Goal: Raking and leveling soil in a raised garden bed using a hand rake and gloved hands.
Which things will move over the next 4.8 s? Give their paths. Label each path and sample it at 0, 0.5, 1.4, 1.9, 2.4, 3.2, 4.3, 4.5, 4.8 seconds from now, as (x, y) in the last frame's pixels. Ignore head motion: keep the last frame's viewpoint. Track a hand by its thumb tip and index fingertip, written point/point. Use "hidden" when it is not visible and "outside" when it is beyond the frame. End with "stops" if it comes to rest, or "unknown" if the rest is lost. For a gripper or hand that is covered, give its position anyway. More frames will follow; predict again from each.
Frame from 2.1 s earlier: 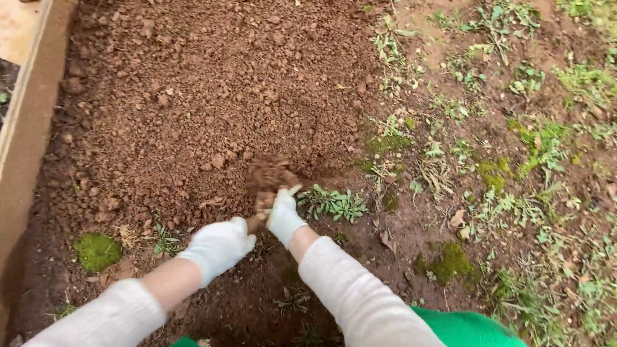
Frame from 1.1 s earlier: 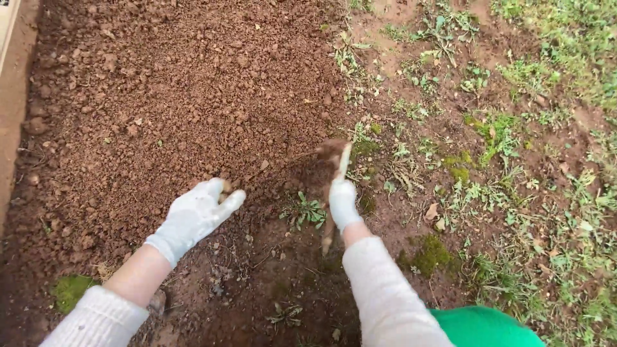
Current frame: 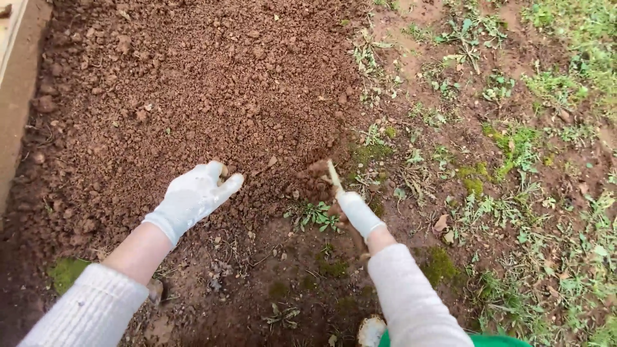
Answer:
hand rake with wooden handle and pale green shaft: (343, 198) (339, 210) (262, 232) (219, 242) (203, 245) (145, 255) (205, 249) (222, 241) (61, 261)
left hand: (240, 173)/(223, 173) (195, 197)/(210, 173) (121, 170)/(113, 177) (57, 179)/(54, 189) (15, 192)/(15, 203) outside outside outside outside
right hand: (335, 187)/(335, 201) (333, 197)/(332, 209) (260, 235)/(267, 228) (212, 252)/(231, 251) (205, 245)/(220, 250) (136, 259)/(163, 255) (193, 255)/(215, 251) (218, 248)/(235, 246) (58, 266)/(86, 264)

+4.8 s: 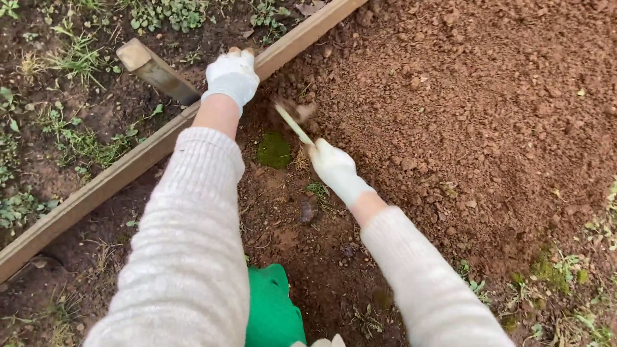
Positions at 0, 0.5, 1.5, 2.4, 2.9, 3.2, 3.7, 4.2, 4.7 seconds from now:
hand rake with wooden handle and pale green shaft: (311, 146) (367, 176) (331, 145) (358, 170) (336, 154) (326, 143) (297, 125) (317, 129) (408, 189)
left hand: (248, 75)/(248, 55) (249, 82)/(252, 55) (242, 81)/(248, 61) (241, 77)/(247, 64) (240, 78)/(247, 66) stops
right hand: (310, 148)/(319, 160) (356, 176)/(367, 187) (328, 146)/(339, 161) (350, 167)/(366, 179) (329, 153)/(343, 166) (324, 141)/(326, 162) (300, 136)/(288, 141) (316, 122)/(310, 147) (397, 177)/(376, 177)

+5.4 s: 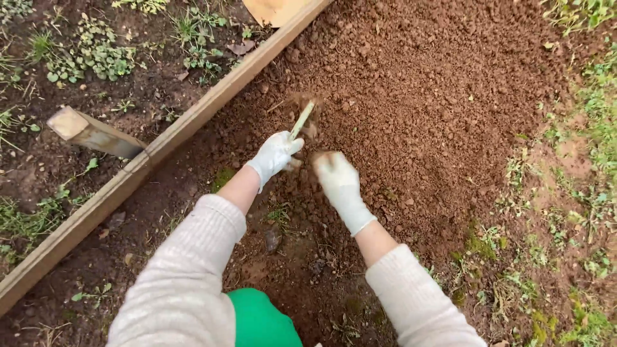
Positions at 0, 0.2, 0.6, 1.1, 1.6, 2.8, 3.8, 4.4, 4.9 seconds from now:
hand rake with wooden handle and pale green shaft: (291, 138) (289, 137) (282, 129) (290, 146) (287, 148) (230, 131) (204, 92) (230, 116) (244, 107)
left hand: (306, 141)/(301, 143) (303, 130)/(301, 139) (292, 101)/(303, 131) (301, 121)/(306, 148) (297, 120)/(299, 145) (209, 91)/(227, 116) (186, 118)/(180, 111) (180, 139)/(173, 133) (180, 138)/(176, 137)
right hand: (305, 163)/(314, 163) (313, 130)/(328, 132) (317, 159)/(323, 159) (319, 122)/(322, 126) (313, 125)/(315, 127) (289, 138)/(299, 134) (211, 137)/(231, 130) (242, 146)/(259, 146) (252, 142)/(268, 143)

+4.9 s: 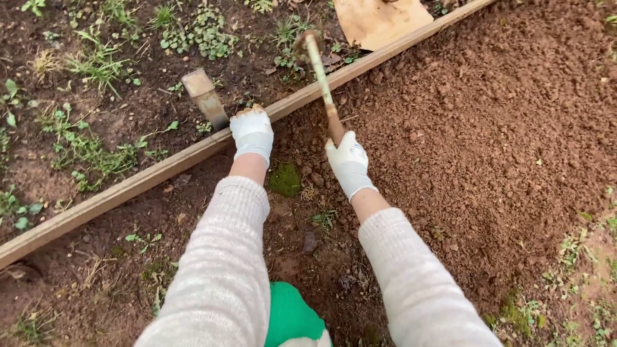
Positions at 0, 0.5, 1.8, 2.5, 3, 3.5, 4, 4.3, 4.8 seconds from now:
hand rake with wooden handle and pale green shaft: (331, 108) (364, 100) (407, 167) (363, 165) (412, 218) (477, 307) outside (532, 321) (528, 316)
left hand: (261, 120)/(257, 118) (259, 118)/(254, 115) (264, 120)/(254, 110) (264, 121)/(255, 108) (263, 124)/(257, 120) (336, 140)/(320, 123) (421, 285)/(411, 268) (460, 287)/(445, 263) (546, 296)/(542, 258)
right hand: (328, 141)/(340, 146) (344, 132)/(352, 136) (396, 156)/(383, 166) (350, 173)/(342, 184) (406, 236)/(400, 245) (494, 338)/(488, 338) outside (511, 329)/(513, 337) (513, 321)/(509, 330)

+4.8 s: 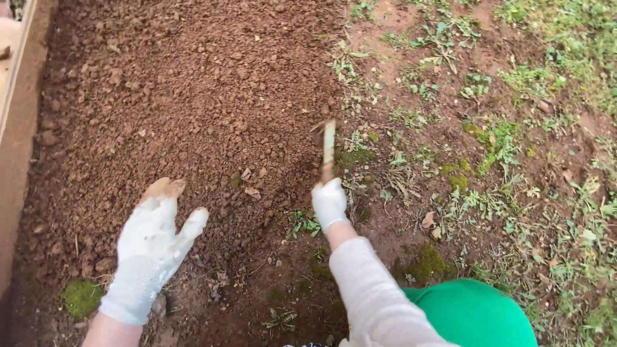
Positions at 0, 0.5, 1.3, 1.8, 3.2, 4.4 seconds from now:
hand rake with wooden handle and pale green shaft: (328, 166) (331, 155) (330, 148) (306, 153) (328, 194) (331, 157)
left hand: (203, 213)/(181, 185) (198, 230)/(177, 212) (201, 221)/(187, 196) (196, 200)/(179, 182) (201, 204)/(193, 184) (207, 195)/(196, 177)
right hand: (322, 182)/(331, 187) (318, 176)/(325, 178) (313, 161)/(317, 166) (294, 172)/(302, 177) (324, 215)/(334, 216) (328, 180)/(341, 181)

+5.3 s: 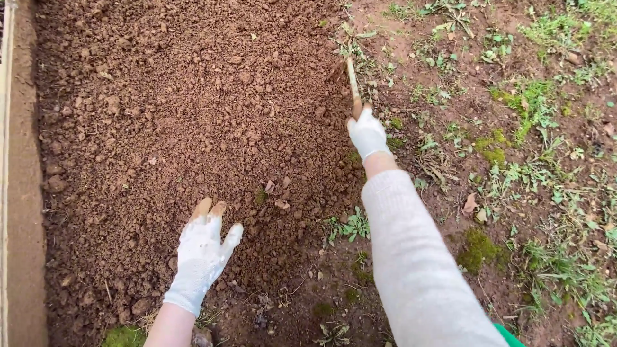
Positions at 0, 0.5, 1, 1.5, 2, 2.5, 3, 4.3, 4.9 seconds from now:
hand rake with wooden handle and pale green shaft: (357, 99) (366, 100) (351, 110) (341, 152) (329, 192) (321, 245) (323, 130) (346, 204) (350, 237)
left hand: (238, 225)/(222, 203) (237, 225)/(220, 205) (242, 222)/(222, 206) (236, 222)/(217, 205) (233, 224)/(214, 205) (225, 228)/(207, 205) (231, 223)/(213, 205) (225, 227)/(207, 206) (220, 228)/(203, 208)
right hand: (351, 120)/(364, 112) (361, 126)/(373, 113) (349, 137)/(360, 123) (329, 169)/(338, 159) (317, 212)/(317, 208) (320, 270)/(318, 263) (323, 145)/(323, 144) (333, 225)/(339, 227) (341, 242)/(339, 254)

